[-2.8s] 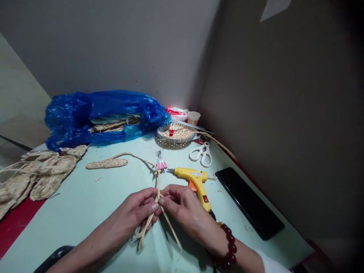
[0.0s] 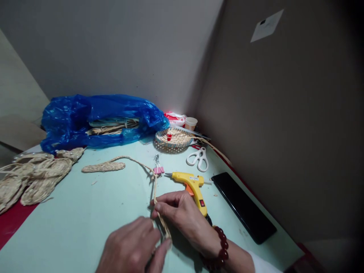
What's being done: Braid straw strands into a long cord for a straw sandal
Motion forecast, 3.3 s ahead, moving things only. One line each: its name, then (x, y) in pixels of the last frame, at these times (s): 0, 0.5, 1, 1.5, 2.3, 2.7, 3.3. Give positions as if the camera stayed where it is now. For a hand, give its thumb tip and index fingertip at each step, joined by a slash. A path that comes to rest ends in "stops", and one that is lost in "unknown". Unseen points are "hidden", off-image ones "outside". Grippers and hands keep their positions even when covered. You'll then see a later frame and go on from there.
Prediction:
braided straw cord with small woven sole: (152, 172) (153, 173) (150, 175) (149, 174) (152, 173) (135, 182) (150, 173)
left hand: (158, 226)/(157, 234) (158, 203)/(153, 210) (154, 205)/(146, 219) (157, 207)/(149, 217) (153, 231)/(153, 248) (155, 248)/(162, 267) (159, 206)/(158, 221)
right hand: (156, 206)/(152, 219) (158, 209)/(154, 224) (156, 229)/(155, 238) (156, 204)/(155, 207) (157, 206)/(152, 219) (149, 229)/(140, 231) (155, 206)/(153, 221)

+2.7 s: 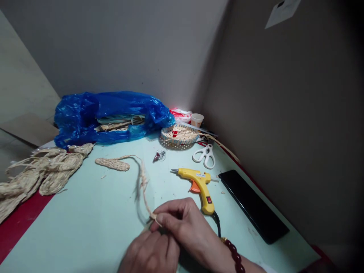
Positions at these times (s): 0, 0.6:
braided straw cord with small woven sole: (143, 178) (158, 169)
left hand: (163, 242)/(170, 261) (167, 202)/(165, 216)
right hand: (158, 224)/(149, 225) (163, 202)/(161, 216)

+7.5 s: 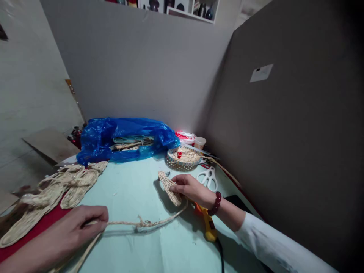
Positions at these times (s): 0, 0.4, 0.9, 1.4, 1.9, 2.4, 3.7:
braided straw cord with small woven sole: (149, 224) (150, 209) (144, 198) (139, 189) (163, 198) (169, 193) (157, 181)
left hand: (109, 220)/(95, 235) (122, 227)/(112, 238) unknown
right hand: (170, 189)/(170, 192) (157, 161)/(155, 152) (168, 176)/(164, 175) (171, 174)/(166, 172) (170, 174)/(163, 172) (158, 170)/(154, 173) (161, 171)/(158, 173)

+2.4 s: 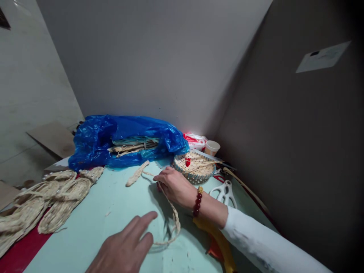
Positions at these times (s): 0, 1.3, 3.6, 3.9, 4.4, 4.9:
braided straw cord with small woven sole: (175, 218) (160, 196) (159, 186) stops
pink binder clip: hidden (160, 187) (163, 192) stops
right hand: (161, 184)/(156, 187) (166, 185)/(162, 187) (169, 194)/(165, 197) stops

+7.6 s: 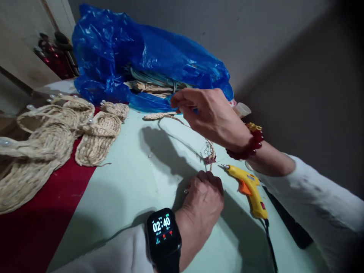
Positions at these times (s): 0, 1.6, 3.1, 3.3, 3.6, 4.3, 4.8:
braided straw cord with small woven sole: (206, 144) hidden hidden (214, 148) (224, 149) (222, 148) (235, 148)
wide dried straw husk: hidden hidden (329, 177) (267, 194) (284, 210) (258, 212) (245, 213)
right hand: (188, 107)/(173, 108) (158, 86)/(157, 77) outside/(346, 110) (294, 153)/(270, 159) (300, 163)/(288, 167) (253, 179)/(253, 183) (241, 184)/(241, 194)

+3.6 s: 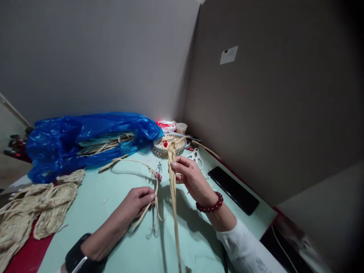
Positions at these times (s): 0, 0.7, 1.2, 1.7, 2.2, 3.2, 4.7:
wide dried straw husk: (173, 197) (172, 206) (169, 211) (166, 210) (171, 211) (168, 213) (169, 208)
thin straw strip: hidden hidden hidden hidden (170, 189) (231, 157) hidden
left hand: (160, 193)/(156, 202) (161, 194)/(156, 191) (171, 196)/(168, 192) (166, 194)/(166, 191) (162, 194)/(163, 190) (162, 195)/(162, 196) (166, 195)/(166, 198)
right hand: (171, 164)/(173, 168) (165, 184)/(169, 186) (163, 191)/(166, 198) (162, 189)/(162, 191) (167, 188)/(169, 196) (263, 183)/(246, 180) (162, 201)/(169, 202)

